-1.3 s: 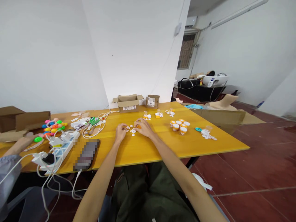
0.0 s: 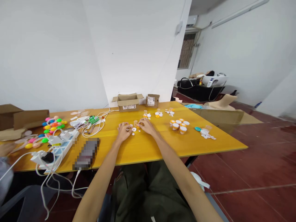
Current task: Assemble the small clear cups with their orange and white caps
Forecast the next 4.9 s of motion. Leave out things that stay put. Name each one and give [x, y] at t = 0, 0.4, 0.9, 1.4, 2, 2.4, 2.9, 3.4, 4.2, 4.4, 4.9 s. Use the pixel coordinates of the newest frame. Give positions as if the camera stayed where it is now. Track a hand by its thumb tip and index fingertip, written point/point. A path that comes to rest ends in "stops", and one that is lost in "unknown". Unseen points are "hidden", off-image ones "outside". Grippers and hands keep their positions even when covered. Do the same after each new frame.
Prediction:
right hand: [137, 126]/[136, 126] [135, 126]/[135, 126] [136, 125]/[136, 126] [135, 129]/[134, 127] [132, 130]/[133, 129] [131, 134]/[131, 132] [131, 137]/[132, 133] [131, 135]/[132, 131] [137, 129]/[137, 131] [137, 130]/[137, 131] [138, 131]/[139, 131]

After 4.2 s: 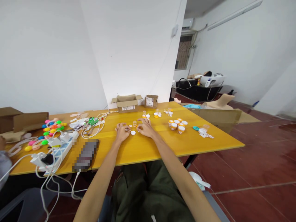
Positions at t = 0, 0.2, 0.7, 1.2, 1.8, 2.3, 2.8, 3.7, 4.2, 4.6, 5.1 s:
small white plastic piece: [127, 129] [127, 130] [127, 130] [131, 128] [132, 129] [133, 130] hidden hidden hidden hidden hidden
left hand: [128, 131]/[131, 131] [128, 131]/[131, 131] [129, 131]/[131, 131] [133, 133]/[133, 131] stops

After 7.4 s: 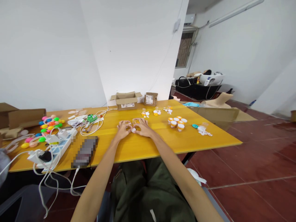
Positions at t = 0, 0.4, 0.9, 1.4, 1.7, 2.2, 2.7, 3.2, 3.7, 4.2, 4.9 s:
left hand: [132, 130]/[133, 130] [132, 130]/[133, 131] [132, 130]/[133, 131] [133, 130]/[133, 130] [133, 129]/[133, 131] [133, 129]/[133, 130] [133, 129]/[133, 131] [132, 130]/[133, 131] [132, 129]/[132, 130] [127, 126]/[130, 126] [125, 125]/[127, 124]

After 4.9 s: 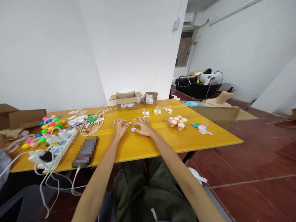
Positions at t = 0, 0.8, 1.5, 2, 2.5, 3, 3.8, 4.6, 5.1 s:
left hand: [125, 125]/[127, 123] [126, 125]/[129, 124] [123, 124]/[125, 123] [124, 125]/[127, 124] [128, 125]/[130, 125] [134, 131]/[134, 127] stops
right hand: [132, 131]/[132, 129] [139, 124]/[136, 126] [136, 127]/[136, 129] [136, 128]/[134, 130] [136, 127]/[134, 128] [136, 127]/[135, 128] [134, 127]/[133, 129] stops

